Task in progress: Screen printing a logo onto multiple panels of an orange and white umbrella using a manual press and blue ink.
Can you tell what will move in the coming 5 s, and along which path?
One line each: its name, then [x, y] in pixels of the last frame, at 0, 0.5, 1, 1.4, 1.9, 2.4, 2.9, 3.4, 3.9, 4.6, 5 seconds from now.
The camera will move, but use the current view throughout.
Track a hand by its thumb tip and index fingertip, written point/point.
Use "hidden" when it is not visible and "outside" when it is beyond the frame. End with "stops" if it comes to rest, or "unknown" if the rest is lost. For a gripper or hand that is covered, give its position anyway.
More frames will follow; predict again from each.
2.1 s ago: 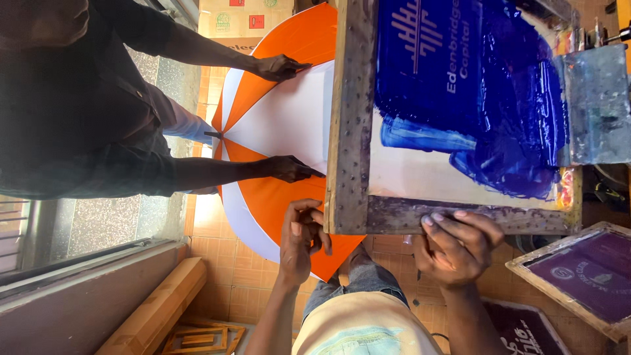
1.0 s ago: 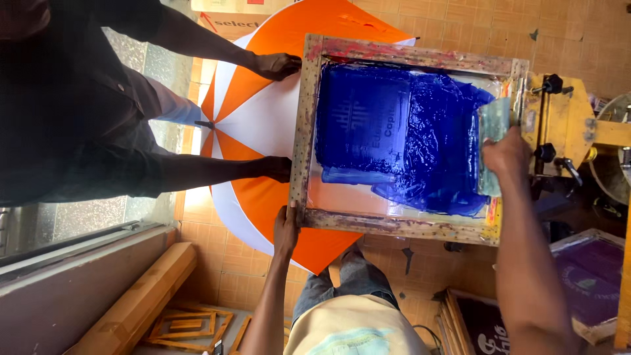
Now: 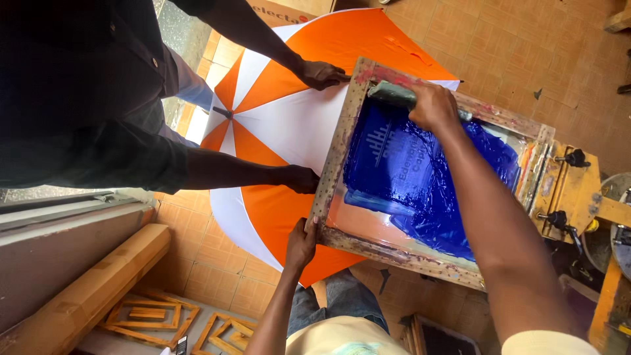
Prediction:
wooden printing screen with blue ink: [430, 176] [431, 172] [432, 170] [434, 168] [433, 175] [433, 181] [487, 201] outside outside outside outside
grey-green squeegee: [419, 102] [401, 190] [420, 114] [405, 191] [523, 197] [548, 214] outside stops
left hand: [315, 219]/[315, 233] [315, 217]/[316, 231] [315, 216]/[315, 230] [315, 215]/[315, 229] [312, 227]/[314, 238] [306, 222]/[312, 226] [309, 273]/[321, 286] [370, 341]/[374, 350] [363, 338]/[370, 345] [369, 338]/[370, 347] [368, 334]/[371, 342]
right hand: [417, 107]/[405, 94] [397, 203]/[384, 186] [415, 121]/[403, 110] [393, 198]/[384, 185] [506, 197]/[519, 195] [501, 215]/[515, 201] [388, 316]/[399, 315] outside outside outside outside

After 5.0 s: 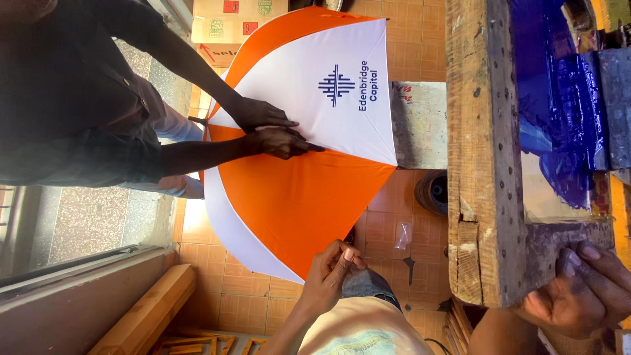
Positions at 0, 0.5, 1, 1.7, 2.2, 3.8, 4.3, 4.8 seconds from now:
wooden printing screen with blue ink: [532, 133] [527, 134] [525, 135] [521, 138] [515, 134] [520, 143] [527, 142] [527, 142]
right hand: [541, 285]/[562, 264] [539, 289]/[558, 259] [532, 287]/[557, 259] [529, 288]/[557, 264] [513, 280]/[548, 260] [531, 281]/[547, 262] [529, 282]/[548, 247] unknown

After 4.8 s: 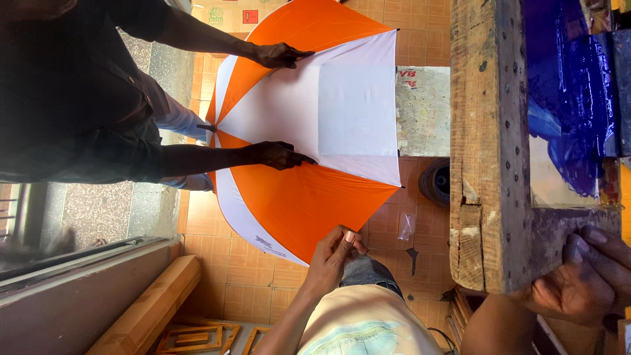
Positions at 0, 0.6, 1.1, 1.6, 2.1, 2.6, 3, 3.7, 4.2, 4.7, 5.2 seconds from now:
wooden printing screen with blue ink: [538, 127] [538, 126] [533, 124] [457, 105] [406, 126] [403, 127] [401, 125] [393, 115] [396, 114] [397, 113] [400, 125]
grey-green squeegee: [619, 95] [619, 95] [619, 95] [619, 95] [513, 113] [467, 115] [363, 61] [352, 127] [356, 64] [370, 134] [486, 118]
left hand: [352, 232]/[359, 245] [353, 233]/[360, 246] [352, 233]/[359, 246] [318, 223]/[336, 229] [297, 192]/[303, 202] [304, 184]/[309, 203] [308, 197]/[308, 197] [302, 183]/[307, 199] [303, 183]/[306, 200] [301, 182]/[304, 198] [297, 188]/[308, 200]

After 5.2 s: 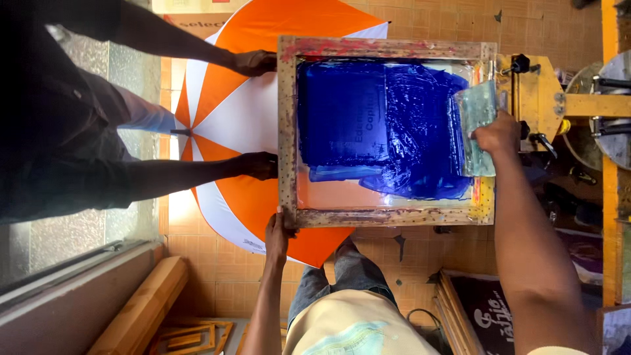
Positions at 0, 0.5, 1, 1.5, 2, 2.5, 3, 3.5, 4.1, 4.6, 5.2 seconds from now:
wooden printing screen with blue ink: [386, 132] [407, 127] [543, 165] [558, 185] [585, 181] hidden hidden hidden hidden hidden hidden
grey-green squeegee: [477, 129] [559, 134] [559, 134] hidden hidden hidden hidden hidden hidden hidden hidden
left hand: [278, 208]/[292, 217] [284, 229]/[290, 243] [399, 332]/[411, 321] [391, 296]/[400, 304] outside outside outside outside outside outside outside
right hand: [470, 135]/[498, 110] [366, 249]/[375, 238] [546, 316]/[589, 300] [603, 327]/outside outside outside outside outside outside outside outside

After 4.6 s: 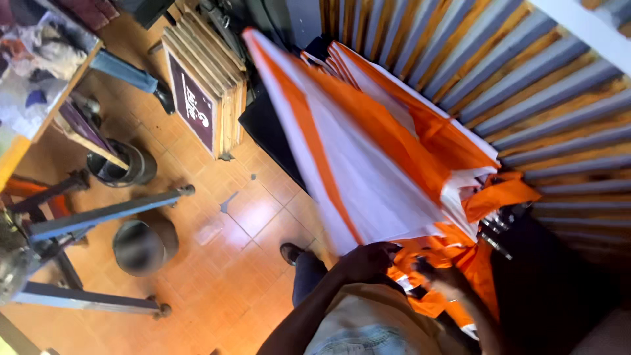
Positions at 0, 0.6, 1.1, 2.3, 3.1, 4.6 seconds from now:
orange and white umbrella: [355, 173] [201, 276] outside outside outside outside
left hand: [389, 258]/[395, 252] [293, 251]/[306, 246] [245, 289]/[254, 285] outside outside outside
right hand: [415, 265]/[417, 246] [307, 270]/[315, 269] [251, 315]/[259, 306] outside outside outside

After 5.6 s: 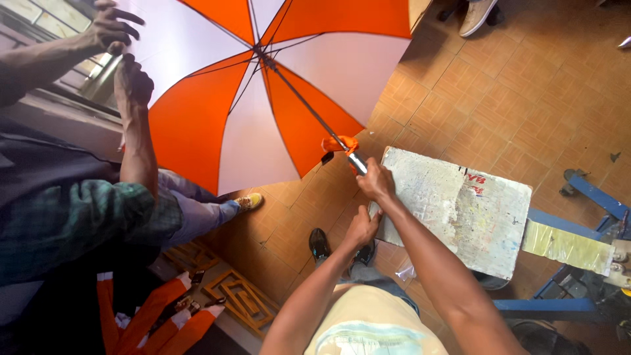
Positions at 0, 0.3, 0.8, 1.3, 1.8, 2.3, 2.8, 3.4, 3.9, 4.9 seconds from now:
orange and white umbrella: [268, 64] [257, 73] [353, 85] stops
left hand: [381, 211]/[371, 213] [378, 210]/[371, 209] [386, 198]/[377, 203] [384, 194]/[378, 192] [385, 188]/[380, 187] [381, 185]/[379, 188] [377, 184]/[374, 186] [362, 222]/[360, 227] [361, 226]/[360, 231] [392, 228]/[392, 231]
right hand: [358, 178]/[365, 169] [351, 179]/[355, 165] [386, 215]/[384, 210] outside/[556, 347] outside outside [625, 262]/outside [624, 249]/outside outside [613, 230]/outside

